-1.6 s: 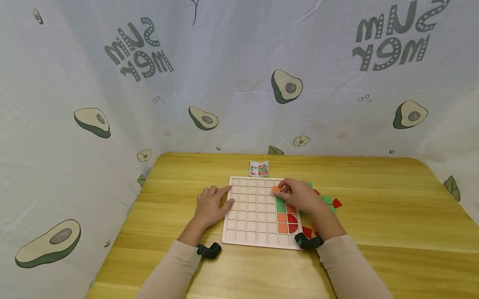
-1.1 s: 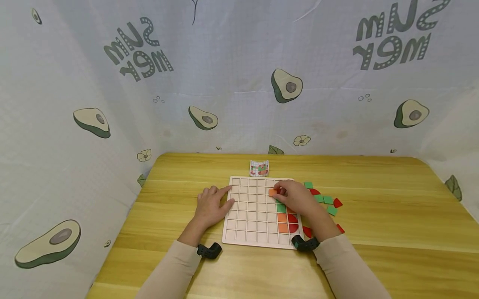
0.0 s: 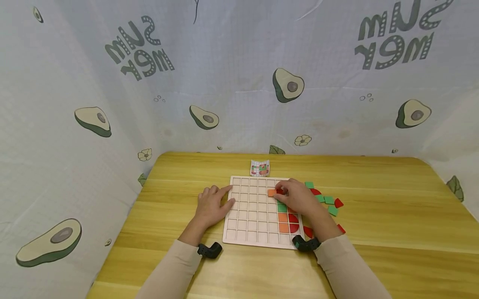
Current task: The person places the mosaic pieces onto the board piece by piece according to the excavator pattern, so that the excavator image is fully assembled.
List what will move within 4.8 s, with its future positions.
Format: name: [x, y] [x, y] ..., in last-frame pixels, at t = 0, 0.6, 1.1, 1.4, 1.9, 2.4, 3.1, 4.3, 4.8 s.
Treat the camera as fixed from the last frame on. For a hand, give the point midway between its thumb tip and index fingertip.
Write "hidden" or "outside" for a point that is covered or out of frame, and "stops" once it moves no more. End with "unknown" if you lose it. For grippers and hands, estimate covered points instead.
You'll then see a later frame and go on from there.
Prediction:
right hand: [283, 195] [284, 192] [282, 194] [282, 196] [325, 194] [326, 197] [320, 195] stops

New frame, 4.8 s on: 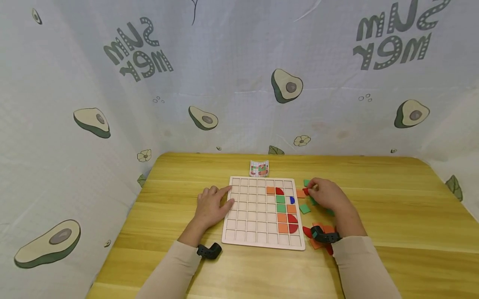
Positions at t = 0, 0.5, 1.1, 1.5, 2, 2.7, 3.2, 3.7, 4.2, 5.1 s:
red quarter-circle tile: [306, 191] [307, 192] [310, 194] [310, 192] [288, 190] [271, 199] stops
right hand: [319, 193] [316, 195] [323, 199] [323, 197] [298, 195] [279, 201] [282, 200] [307, 191] [309, 198] [311, 198]

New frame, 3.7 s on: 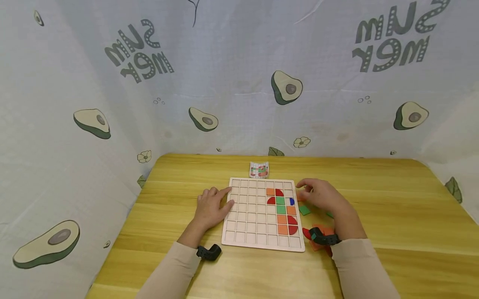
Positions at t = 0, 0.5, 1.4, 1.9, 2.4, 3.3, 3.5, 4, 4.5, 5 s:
orange square tile: [301, 196] [301, 197] [301, 199] [302, 198] [311, 221] stops
green square tile: [307, 184] [307, 184] [307, 184] [307, 184] [308, 187] [297, 190] [280, 200] [272, 209] stops
right hand: [307, 193] [309, 200] [311, 200] [312, 202] [313, 193] [307, 194] [292, 203] [285, 207] [281, 211] [302, 201]

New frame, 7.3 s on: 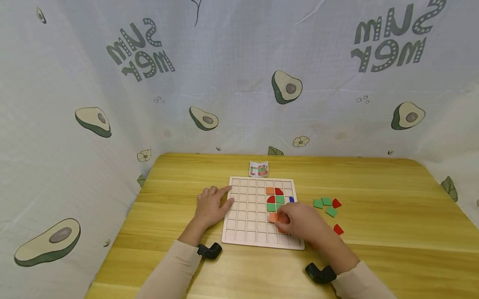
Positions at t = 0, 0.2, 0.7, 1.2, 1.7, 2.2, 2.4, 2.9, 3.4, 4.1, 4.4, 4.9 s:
orange square tile: hidden hidden hidden [327, 229] [328, 229] [308, 227] [287, 229] [273, 226] stops
right hand: [288, 223] [285, 222] [289, 217] [330, 227] [340, 237] [319, 234] [301, 236] [286, 231] [286, 231] [341, 225] [350, 231] [348, 234]

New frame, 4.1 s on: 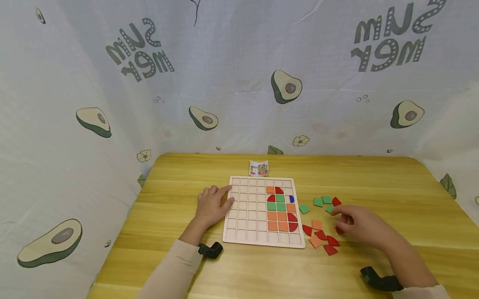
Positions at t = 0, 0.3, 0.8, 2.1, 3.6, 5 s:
red quarter-circle tile: [340, 229] [340, 229] [339, 228] [339, 225] [292, 226] [263, 225]
right hand: [341, 224] [350, 229] [348, 233] [343, 231] [302, 233] [311, 216]

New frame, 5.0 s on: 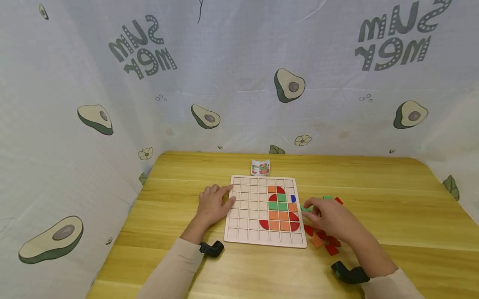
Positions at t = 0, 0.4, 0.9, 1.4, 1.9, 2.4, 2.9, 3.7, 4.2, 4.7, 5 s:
red quarter-circle tile: [339, 200] [339, 200] [336, 202] [329, 201] [297, 206] [271, 215] [265, 214] stops
right hand: [313, 215] [351, 205] [349, 206] [340, 206] [308, 212] [280, 218] [274, 216] [293, 210] [318, 208] [319, 214] [316, 212]

